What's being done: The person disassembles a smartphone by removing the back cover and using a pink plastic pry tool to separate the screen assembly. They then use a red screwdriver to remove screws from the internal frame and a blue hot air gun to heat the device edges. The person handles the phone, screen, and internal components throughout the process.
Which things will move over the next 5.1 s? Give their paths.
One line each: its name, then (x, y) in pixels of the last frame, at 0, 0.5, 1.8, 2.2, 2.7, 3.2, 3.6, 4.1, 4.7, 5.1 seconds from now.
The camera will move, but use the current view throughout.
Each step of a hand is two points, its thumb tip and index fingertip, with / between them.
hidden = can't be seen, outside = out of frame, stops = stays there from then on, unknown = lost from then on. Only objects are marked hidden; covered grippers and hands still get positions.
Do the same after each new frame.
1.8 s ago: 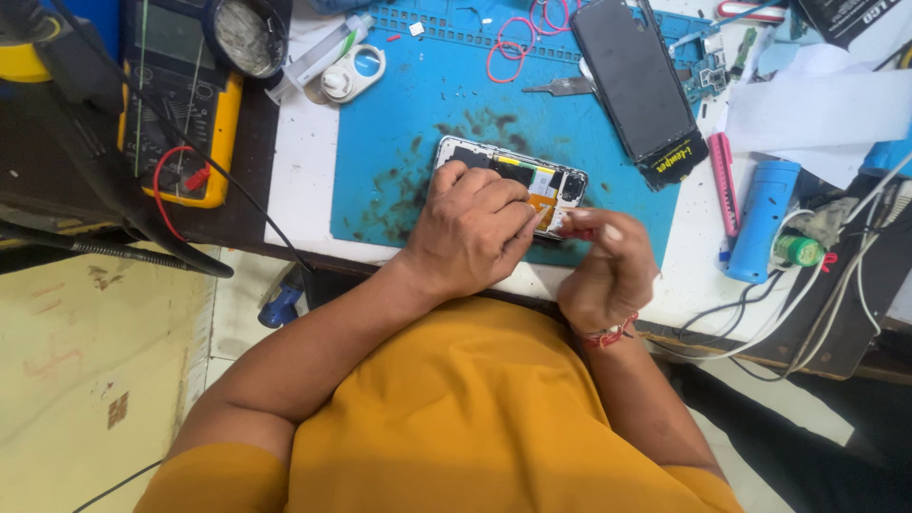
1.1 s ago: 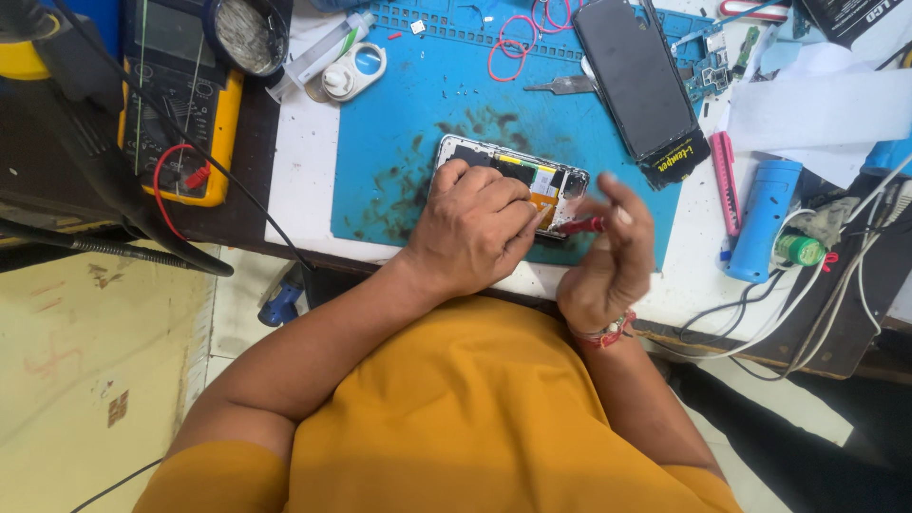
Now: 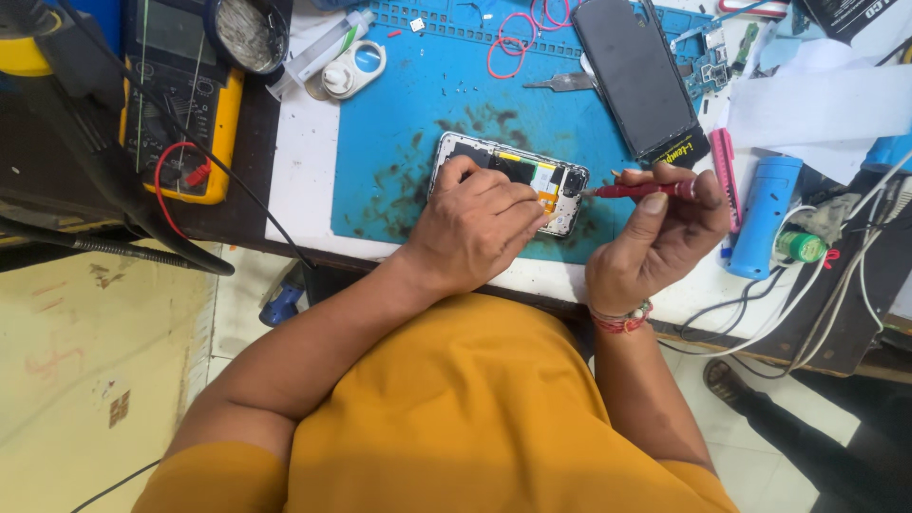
opened smartphone: (510, 182) (507, 182) (506, 185) (507, 189) (509, 192) (502, 206) (518, 196) (534, 173) (519, 283) (544, 291)
red screwdriver: (644, 190) (594, 200) (609, 178) (624, 171) (626, 202) (693, 150) (738, 160) (722, 152) stops
left hand: (542, 223)/(539, 209) (540, 220)/(536, 208) (540, 225)/(525, 219) (540, 230)/(530, 218) (540, 233)/(544, 208) (467, 137)/(460, 83) (528, 252)/(548, 186) (533, 185)/(521, 166) (537, 267)/(572, 246) (526, 305)/(605, 235)
right hand: (659, 198)/(699, 182) (593, 207)/(608, 199) (611, 189)/(633, 159) (612, 188)/(652, 159) (650, 207)/(699, 183) (691, 157)/(712, 128) (710, 161)/(748, 135) (672, 211)/(702, 196) (563, 250)/(599, 214) (568, 293)/(630, 274)

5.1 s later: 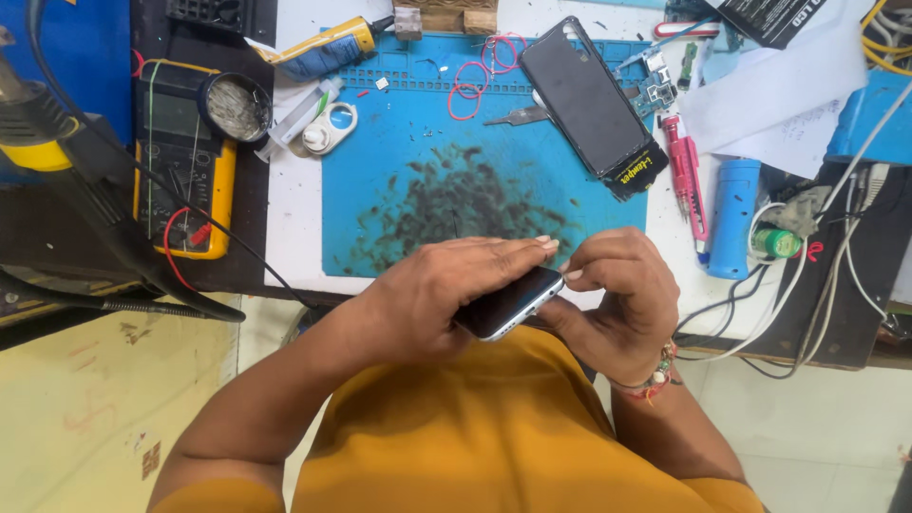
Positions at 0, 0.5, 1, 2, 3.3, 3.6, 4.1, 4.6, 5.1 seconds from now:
opened smartphone: (506, 302) (503, 298) (498, 300) (502, 283) (477, 241) (474, 239) (515, 221) (502, 293) (488, 295)
left hand: (492, 317)/(551, 244) (496, 308)/(544, 247) (495, 311)/(539, 254) (492, 299)/(524, 252) (497, 246)/(504, 233) (495, 246)/(502, 229) (492, 244)/(495, 227) (532, 298)/(557, 292) (486, 217)/(548, 269)
right hand: (529, 302)/(580, 279) (528, 293)/(571, 281) (524, 294)/(560, 287) (519, 307)/(536, 306) (540, 271)/(541, 271) (520, 276)/(519, 264) (514, 259)/(508, 251) (530, 282)/(553, 240) (515, 277)/(539, 237)

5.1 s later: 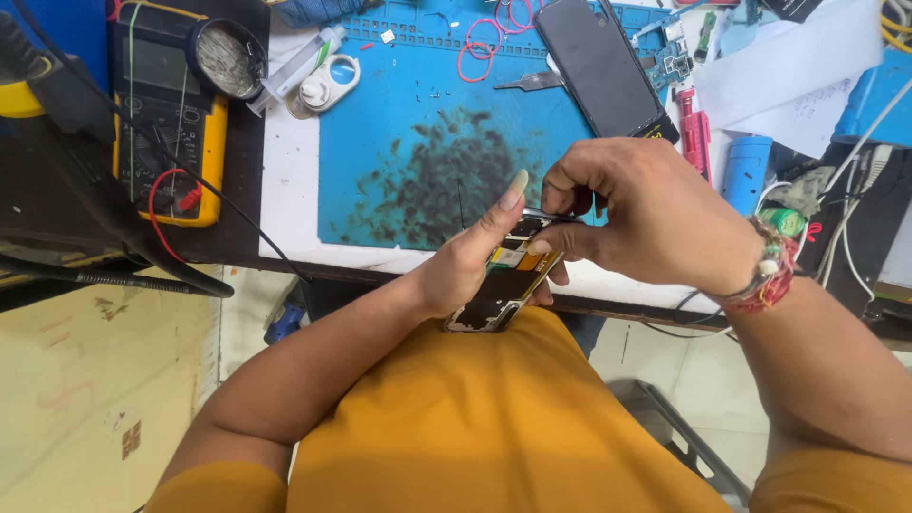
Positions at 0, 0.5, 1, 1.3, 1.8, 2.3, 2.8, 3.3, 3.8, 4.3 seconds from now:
opened smartphone: (507, 271) (508, 281) (495, 277) (491, 270) (527, 230) (509, 241) (506, 259) (487, 248) (505, 248) (511, 247)
pink utility knife: (701, 145) (701, 145) (701, 145) (701, 145) (701, 145) (701, 145) (701, 145) (701, 145) (701, 145) (720, 155)
left hand: (507, 190)/(565, 246) (508, 208)/(562, 260) (470, 204)/(546, 241) (443, 195)/(530, 224) (554, 313)/(526, 166) (545, 286)/(482, 206) (536, 299)/(471, 236) (519, 307)/(450, 238) (524, 318)/(473, 242) (500, 280)/(490, 173)
right hand: (539, 252)/(565, 210) (547, 265)/(578, 228) (528, 245)/(567, 236) (518, 249)/(543, 234) (604, 245)/(601, 200) (557, 282)/(565, 248) (543, 287)/(559, 262) (521, 295)/(544, 271) (537, 322)/(567, 273) (714, 189)/(734, 165)

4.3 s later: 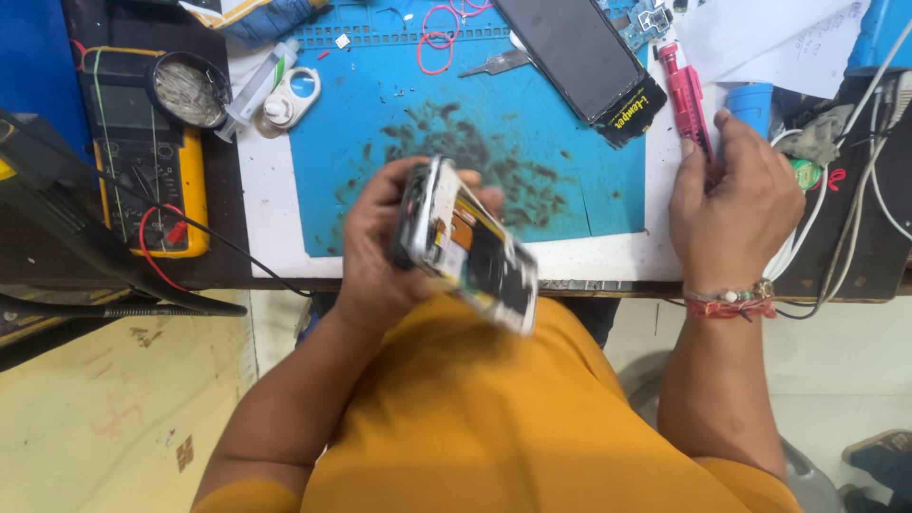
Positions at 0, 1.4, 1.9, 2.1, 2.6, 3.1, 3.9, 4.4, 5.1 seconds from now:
opened smartphone: (463, 245) (482, 390) (486, 390) (490, 390) (491, 388) (487, 370) (483, 293) (507, 167) (473, 198)
pink utility knife: (697, 117) (658, 288) (640, 268) (626, 254) (625, 326) (550, 302) (596, 197) (613, 192) (626, 186)
left hand: (449, 282)/(438, 169) (409, 440)/(509, 340) (408, 436)/(522, 335) (410, 435)/(523, 341) (415, 431)/(523, 341) (418, 413)/(529, 323) (442, 334)/(508, 234) (413, 187)/(374, 112) (488, 250)/(464, 155)
right hand: (698, 154)/(717, 125) (591, 333)/(604, 306) (583, 324)/(592, 300) (585, 319)/(588, 295) (556, 347)/(554, 296) (537, 352)/(537, 304) (538, 224)/(539, 191) (550, 201)/(546, 187) (589, 168)/(582, 155)

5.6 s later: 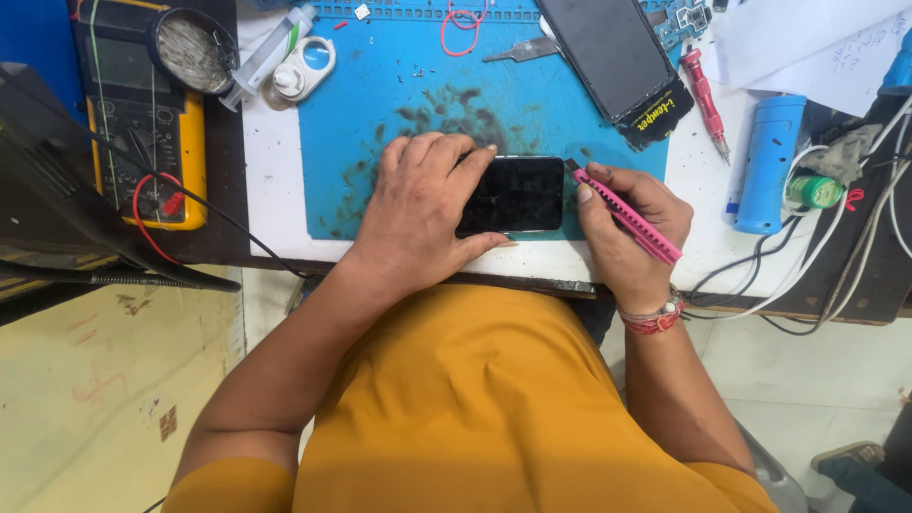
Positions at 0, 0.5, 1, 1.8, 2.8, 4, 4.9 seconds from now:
opened smartphone: (492, 194) (494, 197) (505, 177) (502, 168) (524, 158) (548, 195) (514, 193)
pink utility knife: (627, 214) (648, 199) (699, 185) (767, 69) stops
left hand: (504, 249)/(487, 148) (505, 249)/(491, 150) (508, 236)/(498, 127) (501, 236)/(503, 113) (442, 225)/(366, 111) (548, 242)/(507, 205) (539, 227)/(500, 176)
right hand: (586, 188)/(595, 171) (596, 194)/(591, 179) (653, 159)/(648, 152) (489, 258)/(508, 186) (616, 178)/(595, 153) (641, 176)/(607, 147) (561, 242)/(529, 145)

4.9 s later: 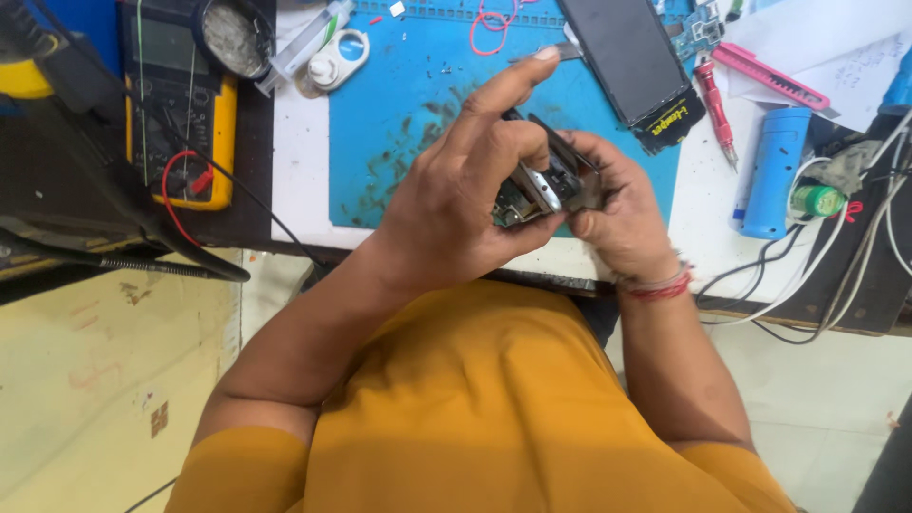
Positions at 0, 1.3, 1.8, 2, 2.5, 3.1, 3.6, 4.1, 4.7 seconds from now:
opened smartphone: (539, 178) (520, 162) (521, 159) (521, 159) (521, 167) (527, 172) (524, 178) stops
red screwdriver: (715, 108) (715, 108) (715, 108) (715, 108) (715, 108) (715, 108) (715, 108) (715, 108) (747, 137)
pink utility knife: (771, 77) (648, 259) (597, 240) (590, 240) (702, 187) (705, 141) (696, 126) (731, 59) (731, 59)
left hand: (561, 212)/(533, 155) (547, 159)/(498, 125) (546, 163)/(504, 123) (544, 163)/(505, 124) (542, 168)/(502, 138) (537, 174)/(508, 153) (545, 177)/(505, 163) (541, 185)/(499, 175) (544, 187)/(504, 175)
right hand: (580, 227)/(550, 138) (611, 221)/(640, 195) (559, 194)/(577, 173) (552, 195)/(573, 179) (629, 176)/(648, 146) (608, 143)/(618, 129) (623, 133)/(627, 129) (769, 118)/(781, 95) (713, 153)/(717, 132)

